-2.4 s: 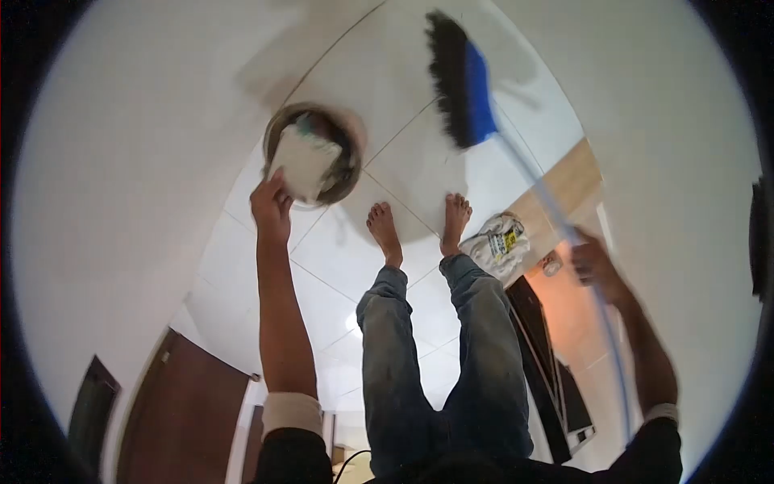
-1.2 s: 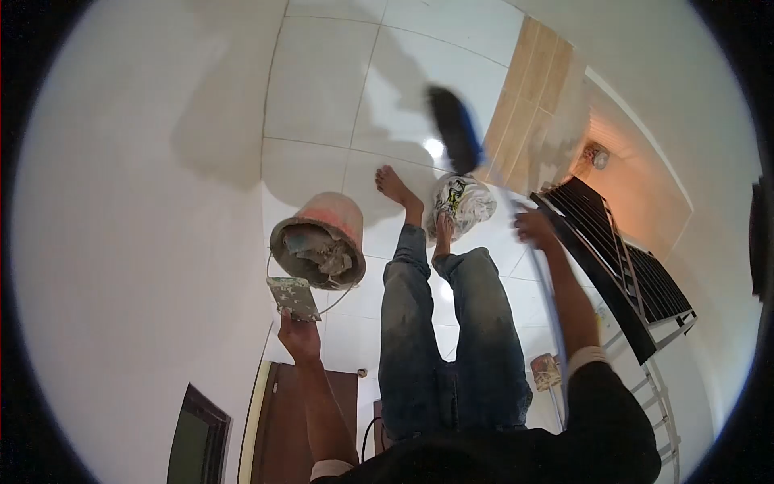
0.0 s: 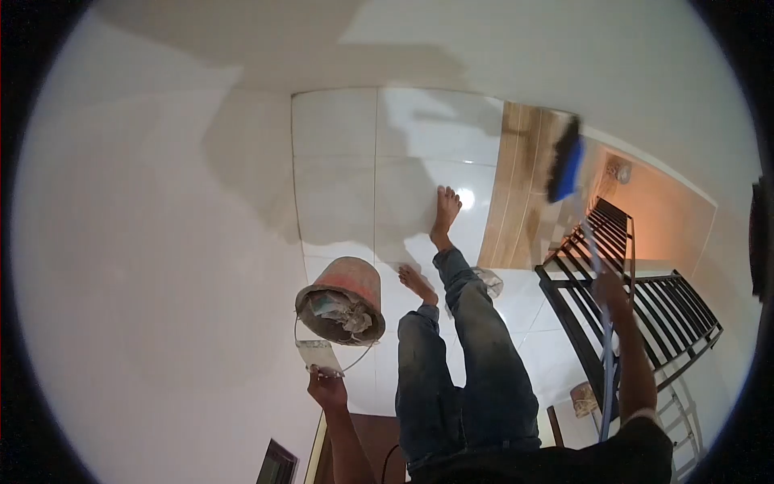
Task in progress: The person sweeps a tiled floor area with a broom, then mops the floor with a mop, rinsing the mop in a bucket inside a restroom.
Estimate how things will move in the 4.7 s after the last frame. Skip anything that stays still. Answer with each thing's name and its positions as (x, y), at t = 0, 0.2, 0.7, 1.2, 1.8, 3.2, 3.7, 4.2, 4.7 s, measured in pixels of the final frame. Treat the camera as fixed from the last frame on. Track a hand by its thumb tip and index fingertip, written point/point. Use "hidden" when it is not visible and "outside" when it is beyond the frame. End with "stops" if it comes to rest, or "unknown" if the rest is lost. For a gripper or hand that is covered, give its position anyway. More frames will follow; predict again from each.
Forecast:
blue broom with black bristles: (584, 224) (462, 250) (373, 205) (330, 216) (573, 268) (645, 279) (627, 279) (613, 288) (624, 254)
small pink bucket of debris: (341, 305) (343, 301) (339, 308) (332, 306) (348, 312) (612, 293) (647, 272) (641, 266) (626, 254)
flat square scraper: (319, 357) (319, 357) (322, 350) (324, 341) (328, 349) (602, 323) (640, 302) (638, 288) (625, 269)
left hand: (312, 368)/(315, 367) (312, 366)/(316, 365) (316, 362)/(319, 357) (312, 351)/(316, 349) (317, 359)/(321, 354) (609, 334)/(603, 323) (651, 301)/(646, 292) (648, 288)/(646, 283) (634, 273)/(629, 266)
right hand: (593, 269)/(588, 271) (499, 297)/(494, 288) (394, 240)/(390, 221) (355, 245)/(348, 239) (574, 307)/(570, 311) (629, 308)/(628, 302) (615, 307)/(611, 300) (608, 302)/(604, 297) (618, 268)/(616, 269)

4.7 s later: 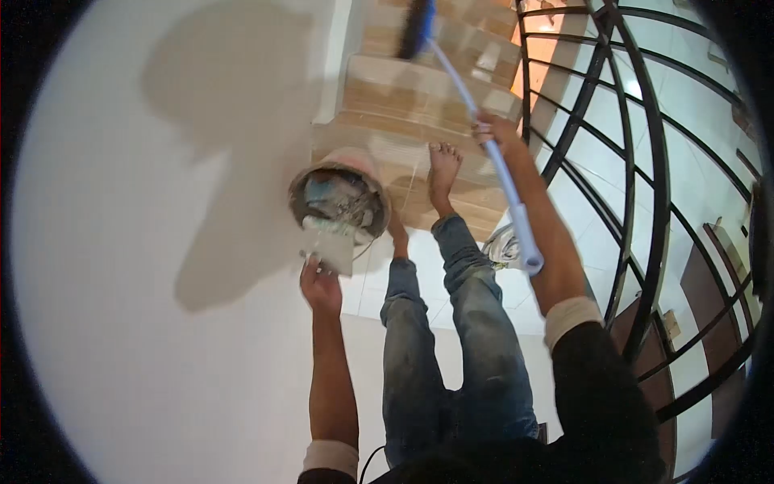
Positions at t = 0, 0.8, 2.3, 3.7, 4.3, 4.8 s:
blue broom with black bristles: (457, 82) (496, 64) (448, 18) outside (375, 35) (383, 22)
small pink bucket of debris: (341, 200) (350, 120) (383, 81) stops
flat square scraper: (328, 247) (374, 154) (370, 94) stops
left hand: (312, 261)/(315, 251) (340, 165)/(344, 152) (387, 173)/(366, 158) (407, 291)/(389, 264) unknown
right hand: (478, 111)/(479, 113) (504, 76)/(487, 71) (392, 11)/(395, 19) outside (346, 45)/(340, 24) (331, 87)/(327, 71)

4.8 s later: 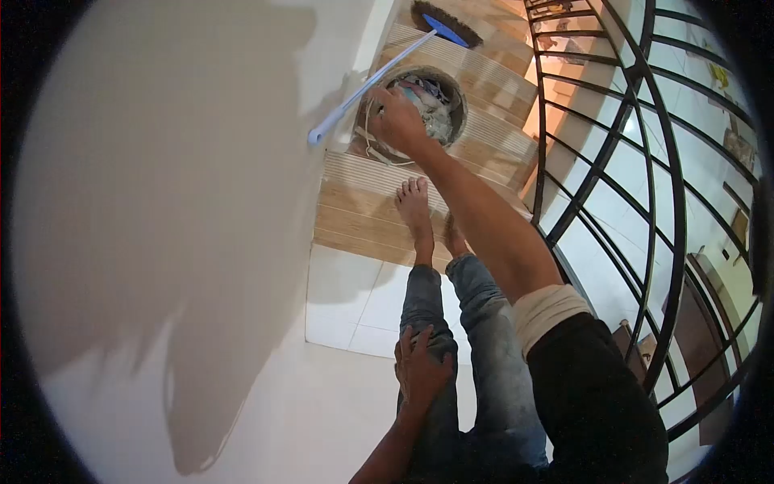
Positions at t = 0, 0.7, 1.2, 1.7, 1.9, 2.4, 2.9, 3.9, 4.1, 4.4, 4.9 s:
left hand: (448, 355)/(429, 328) (470, 322)/(467, 318) (477, 416)/(472, 411) (462, 366)/(455, 358) (507, 380)/(504, 378) (518, 420)/(517, 405) (527, 450)/(534, 431) (687, 341)/(685, 333) (699, 335)/(696, 329) (739, 271)/(737, 264) unknown
right hand: (379, 119)/(376, 97) (496, 327)/(503, 316) (493, 396)/(498, 391) (496, 378)/(498, 368) (511, 387)/(514, 378) (493, 413)/(494, 408) (501, 439)/(501, 436) (656, 373)/(656, 371) (693, 361)/(693, 357) (708, 321)/(706, 318) (735, 274)/(734, 272)

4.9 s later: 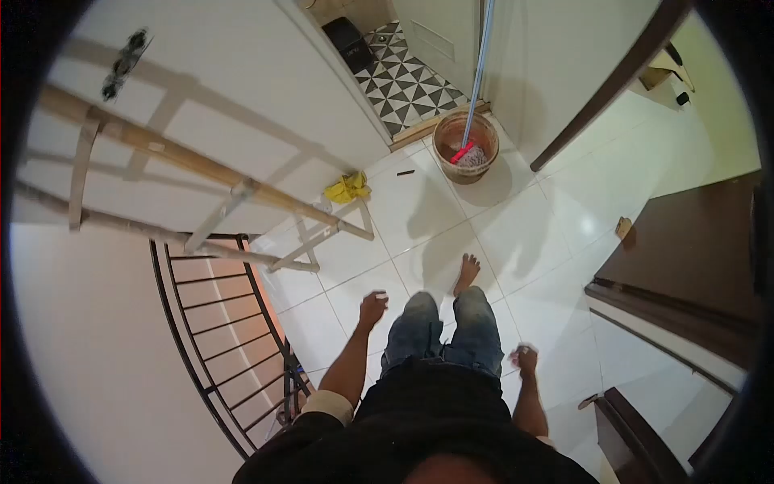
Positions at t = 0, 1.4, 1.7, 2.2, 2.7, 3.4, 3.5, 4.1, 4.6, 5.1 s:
string mop with red head and blue handle: (468, 131) (488, 103) (490, 70) (454, 34) (471, 74) (492, 167) (490, 177) (484, 169) (441, 208) (457, 193)
large stained brown bucket: (466, 148) (466, 135) (456, 114) (421, 74) (388, 77) (392, 84) stops
left hand: (385, 298)/(385, 293) (447, 133)/(442, 136) (438, 115)/(432, 120) (405, 75)/(405, 79) (385, 77)/(388, 82) (509, 152)/(507, 155) (510, 177)/(507, 179) (495, 192)/(488, 196) (457, 235)/(452, 221) (466, 224)/(457, 211)
right hand: (518, 349)/(517, 348) (514, 48)/(511, 56) (528, 7)/(520, 17) outside outside (534, 132)/(531, 135) (545, 185)/(549, 188) (514, 271)/(519, 264) (476, 322)/(484, 311) (460, 294)/(454, 293)

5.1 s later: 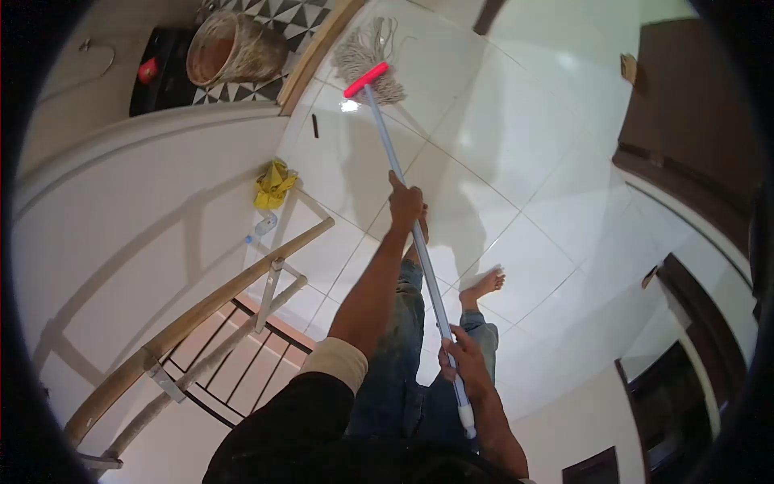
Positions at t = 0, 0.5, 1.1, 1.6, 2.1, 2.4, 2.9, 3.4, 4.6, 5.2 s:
string mop with red head and blue handle: (385, 133) (553, 237) (585, 244) (578, 309) (625, 334) (615, 364) (580, 393) (631, 384) (633, 381) (618, 384)
left hand: (415, 187)/(392, 172) (533, 272)/(525, 250) (552, 267)/(546, 243) (539, 366)/(546, 348) (587, 344)/(595, 327) (586, 367)/(592, 354) (532, 424)/(540, 412) (610, 382)/(620, 374) (612, 377)/(623, 368) (594, 386)/(605, 380)
right hand: (447, 343)/(440, 332) (530, 398)/(533, 383) (543, 363)/(550, 348) (507, 432)/(508, 420) (570, 384)/(569, 370) (569, 406)/(569, 395) (509, 453)/(510, 446) (608, 391)/(609, 389) (599, 413)/(600, 405) (578, 422)/(577, 416)

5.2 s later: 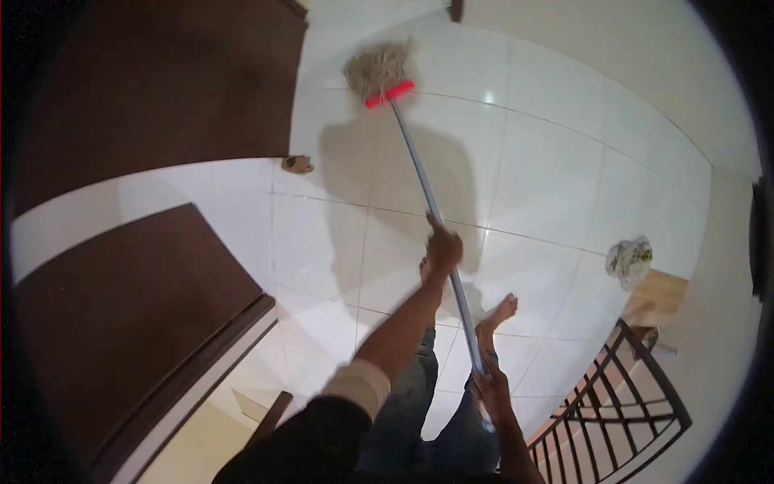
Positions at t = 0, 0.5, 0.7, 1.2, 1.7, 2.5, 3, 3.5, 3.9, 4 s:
string mop with red head and blue handle: (412, 151) (518, 175) (610, 207) (697, 280) (717, 263) (694, 308) (712, 312) (701, 323) (710, 306) (709, 305)
left hand: (451, 238)/(424, 213) (492, 277)/(479, 248) (569, 273)/(561, 243) (659, 322)/(663, 303) (687, 304)/(690, 289) (668, 350)/(674, 334) (687, 329)/(692, 316) (674, 357)/(680, 342) (679, 324)/(690, 312) (682, 331)/(692, 314)
right hand: (476, 374)/(480, 352) (502, 401)/(501, 379) (576, 385)/(571, 363) (644, 384)/(643, 374) (688, 344)/(684, 337) (669, 402)/(663, 398) (684, 376)/(682, 369) (671, 427)/(668, 422) (692, 372)/(685, 367) (690, 382)/(684, 376)

